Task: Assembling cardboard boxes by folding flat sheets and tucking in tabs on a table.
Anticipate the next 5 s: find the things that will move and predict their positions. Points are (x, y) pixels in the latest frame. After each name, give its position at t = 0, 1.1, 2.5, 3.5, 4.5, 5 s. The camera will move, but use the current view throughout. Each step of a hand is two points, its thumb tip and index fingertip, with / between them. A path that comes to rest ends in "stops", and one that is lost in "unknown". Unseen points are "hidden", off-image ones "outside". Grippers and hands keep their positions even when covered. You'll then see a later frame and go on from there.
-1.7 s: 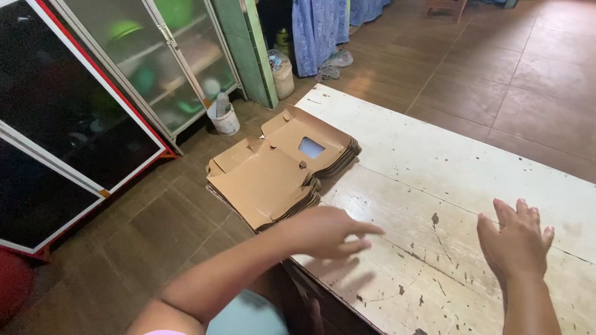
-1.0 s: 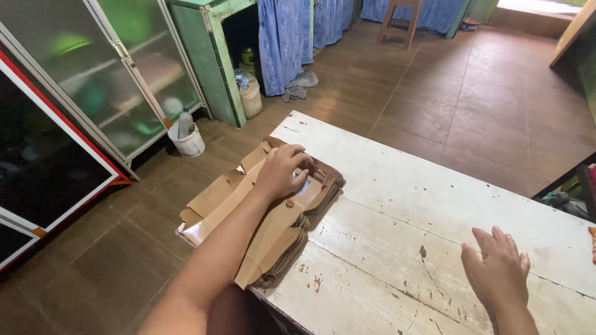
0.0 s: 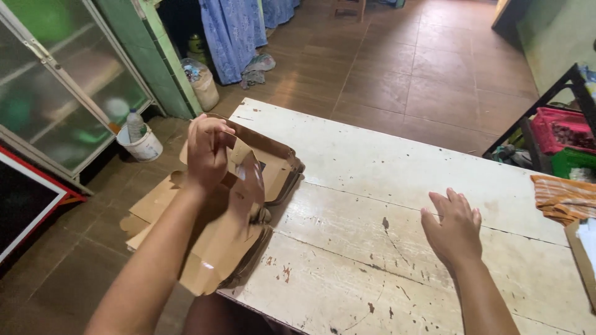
brown cardboard box blank with window: (222, 207) (386, 268) (385, 224) stops
left hand: (224, 131)/(222, 133) (406, 184)/(411, 172) (422, 257)/(431, 237) (425, 261)/(431, 229) (426, 258)/(432, 229) (407, 233)/(433, 216)
right hand: (424, 210)/(432, 196) (461, 202)/(461, 191) (454, 251)/(467, 263) (441, 274)/(452, 265) (464, 273)/(461, 260) (467, 249)/(460, 242)

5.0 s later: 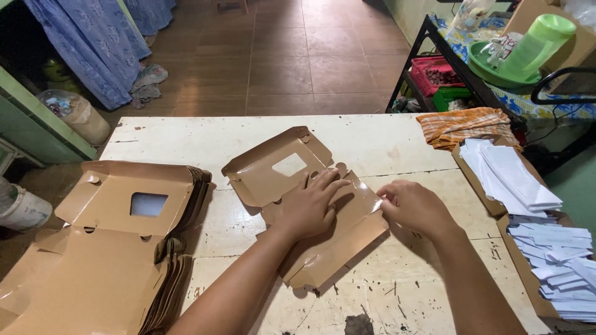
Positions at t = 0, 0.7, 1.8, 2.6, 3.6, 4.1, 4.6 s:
brown cardboard box blank with window: (304, 207) (301, 205) (317, 204) (330, 216) (331, 215) (331, 216) (331, 224)
left hand: (332, 208)/(350, 183) (335, 189)/(333, 158) (304, 184)/(302, 149) (320, 192)/(308, 166) (318, 189)/(307, 166) (319, 189)/(307, 167) (320, 196)/(316, 173)
right hand: (385, 203)/(379, 198) (347, 219)/(349, 218) (378, 201)/(368, 192) (362, 187)/(359, 198) (354, 197)/(363, 186) (372, 177)/(362, 174) (352, 182)/(356, 171)

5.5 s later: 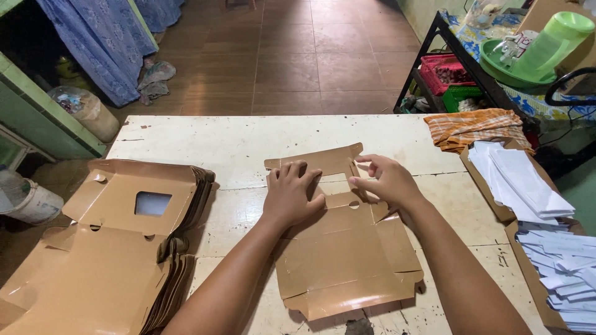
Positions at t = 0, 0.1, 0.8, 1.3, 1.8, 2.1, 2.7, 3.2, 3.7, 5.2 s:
brown cardboard box blank with window: (336, 226) (336, 226) (339, 234) (339, 236) stops
left hand: (322, 197)/(318, 174) (322, 197)/(318, 174) (326, 201)/(327, 180) (328, 202)/(328, 181) (328, 203)/(328, 182) (327, 203)/(330, 182) (305, 177)/(298, 144) (311, 181)/(311, 148) (303, 176)/(301, 149) (304, 178)/(305, 182)
right hand: (354, 182)/(358, 163) (365, 177)/(364, 157) (367, 166)/(361, 160) (356, 174)/(355, 166) (357, 177)/(357, 154) (371, 161)/(375, 155) (373, 162)/(373, 159) (373, 162)/(374, 159) (354, 174)/(366, 156) (348, 185)/(347, 182)

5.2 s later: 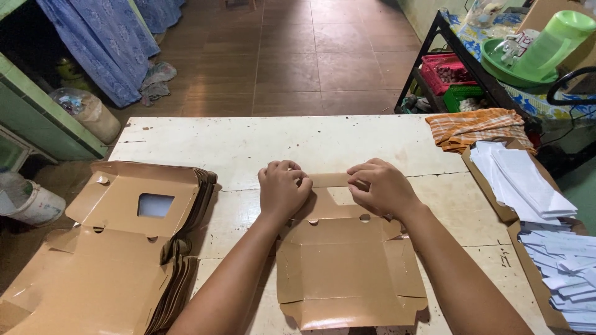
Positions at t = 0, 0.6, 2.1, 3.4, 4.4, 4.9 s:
brown cardboard box blank with window: (343, 239) (346, 240) (346, 241) (346, 232) (347, 224) (349, 224)
left hand: (306, 179)/(306, 183) (301, 175)/(296, 156) (313, 191)/(320, 177) (320, 198)/(321, 174) (328, 213)/(330, 182) (320, 199)/(328, 168)
right hand: (350, 186)/(348, 183) (370, 169)/(366, 165) (367, 171)/(365, 169) (331, 224)/(333, 185) (333, 213)/(339, 177) (332, 214)/(336, 183)

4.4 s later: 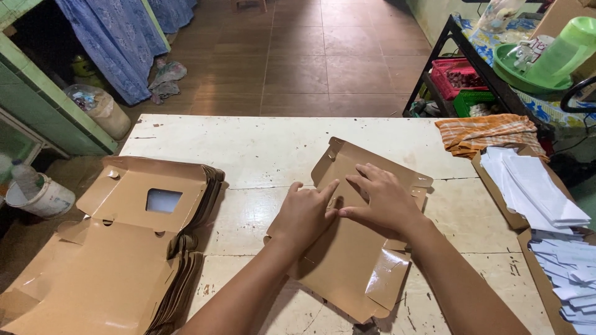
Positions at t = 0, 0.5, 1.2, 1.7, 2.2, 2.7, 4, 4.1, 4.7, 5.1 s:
brown cardboard box blank with window: (352, 226) (355, 226) (351, 212) (360, 198) (359, 198) (360, 199) (366, 192) stops
left hand: (333, 214)/(336, 183) (325, 200)/(334, 169) (316, 192)/(306, 163) (333, 204)/(342, 177) (336, 205)/(339, 186) (322, 196)/(337, 173) (294, 176)/(300, 178) (294, 176)/(300, 178) (299, 177)/(306, 175) (299, 165)/(303, 161)
right hand: (339, 214)/(345, 178) (337, 215)/(342, 185) (332, 227)/(346, 177) (340, 205)/(366, 167) (338, 203)/(366, 167) (339, 212)/(338, 181) (343, 207)/(352, 174) (342, 206)/(353, 174) (343, 207)/(352, 174) (337, 237)/(339, 184)

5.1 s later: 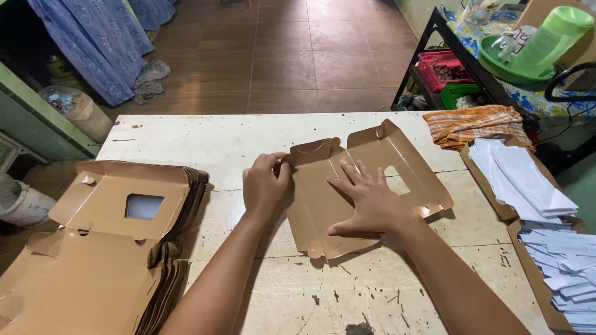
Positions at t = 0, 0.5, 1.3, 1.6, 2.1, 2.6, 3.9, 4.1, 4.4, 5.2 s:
brown cardboard box blank with window: (355, 189) (351, 192) (360, 191) (361, 190) (362, 191) (360, 190) (363, 193) (367, 191) (360, 190) (373, 193)
left hand: (286, 164)/(290, 159) (274, 166)/(258, 137) (296, 185)/(307, 149) (312, 191)/(320, 175) (315, 188)/(322, 168) (297, 185)/(300, 174) (306, 192)/(310, 174) (304, 184)/(316, 181) (299, 174)/(289, 151) (327, 204)/(330, 156)
right hand: (327, 236)/(328, 181) (325, 247)/(312, 196) (325, 236)/(316, 192) (335, 227)/(320, 193) (337, 213)/(327, 186) (335, 218)/(326, 191) (339, 192)/(337, 180) (349, 194)/(345, 181) (345, 204)/(336, 187) (339, 213)/(334, 196)

